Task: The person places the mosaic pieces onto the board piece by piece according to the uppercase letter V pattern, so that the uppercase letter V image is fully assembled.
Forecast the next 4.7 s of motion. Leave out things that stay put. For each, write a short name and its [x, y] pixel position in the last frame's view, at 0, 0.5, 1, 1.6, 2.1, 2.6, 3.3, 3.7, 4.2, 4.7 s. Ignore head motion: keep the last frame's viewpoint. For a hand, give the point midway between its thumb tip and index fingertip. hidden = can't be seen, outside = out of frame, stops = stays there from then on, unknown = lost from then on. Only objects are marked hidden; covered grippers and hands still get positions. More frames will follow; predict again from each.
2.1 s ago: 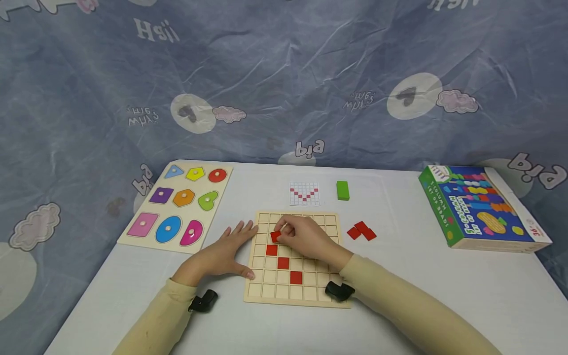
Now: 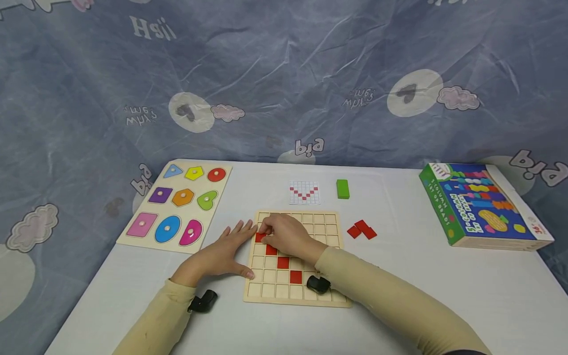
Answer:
right hand: [268, 238] [267, 239] [268, 238] [273, 234] [281, 236] [301, 242] [339, 241] [355, 235] stops

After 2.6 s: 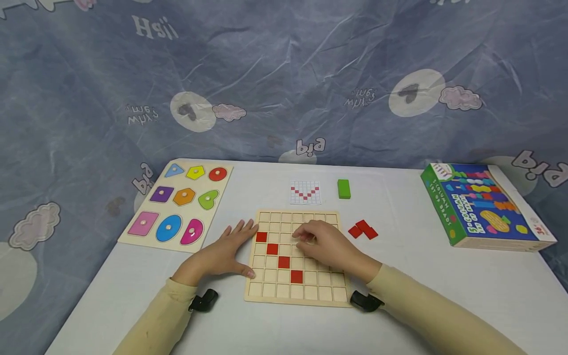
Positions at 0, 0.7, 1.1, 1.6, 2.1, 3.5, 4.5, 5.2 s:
red square mosaic tile: [355, 232] [355, 232] [355, 232] [355, 231] [355, 232] [353, 235] [339, 246] [324, 257]
right hand: [302, 242] [340, 241] [356, 235] [359, 233] [359, 234] [359, 234] [348, 245] [333, 257]

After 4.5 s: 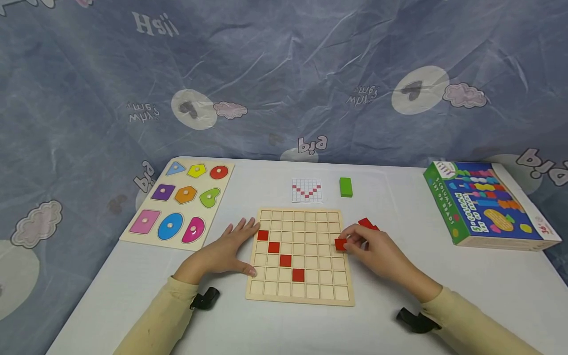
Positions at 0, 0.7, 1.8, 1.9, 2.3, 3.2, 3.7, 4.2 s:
red square mosaic tile: [341, 245] [326, 256] [312, 262] stops
right hand: [350, 244] [334, 256] [321, 264] [321, 264] [319, 263] [318, 264] [319, 262] [330, 259]

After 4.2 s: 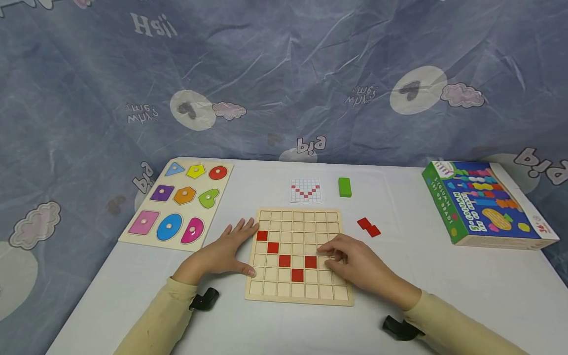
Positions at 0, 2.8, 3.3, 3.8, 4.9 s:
right hand: [329, 259] [373, 235] [372, 239] stops

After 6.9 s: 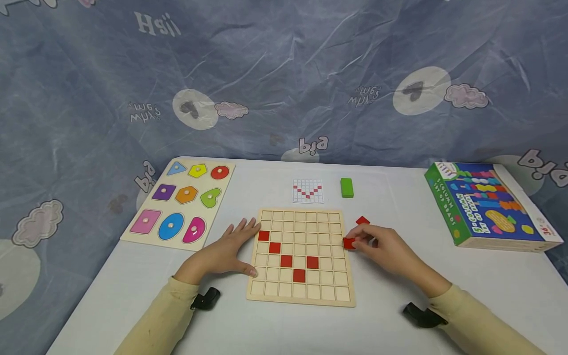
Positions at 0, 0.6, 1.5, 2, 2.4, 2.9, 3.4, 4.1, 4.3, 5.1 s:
red square mosaic tile: [350, 244] [340, 246] [330, 251] [326, 251] stops
right hand: [357, 244] [348, 246] [338, 250] [335, 251] [332, 251] [331, 251] [331, 251] [333, 251] [333, 251] [345, 247]

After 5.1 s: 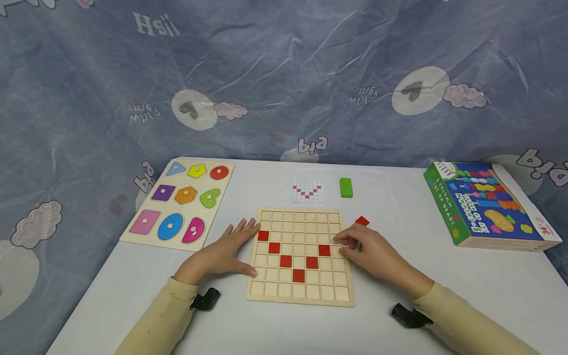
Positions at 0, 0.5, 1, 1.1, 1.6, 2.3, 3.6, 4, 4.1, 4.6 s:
red square mosaic tile: [362, 221] [362, 221] [362, 222] [362, 222] [362, 222] [362, 225] [360, 227] [357, 228] [356, 229] [348, 234]
right hand: [344, 247] [362, 236] [371, 225] [371, 224] [369, 223] [370, 226] [368, 226] [365, 228] [364, 229] [356, 234]

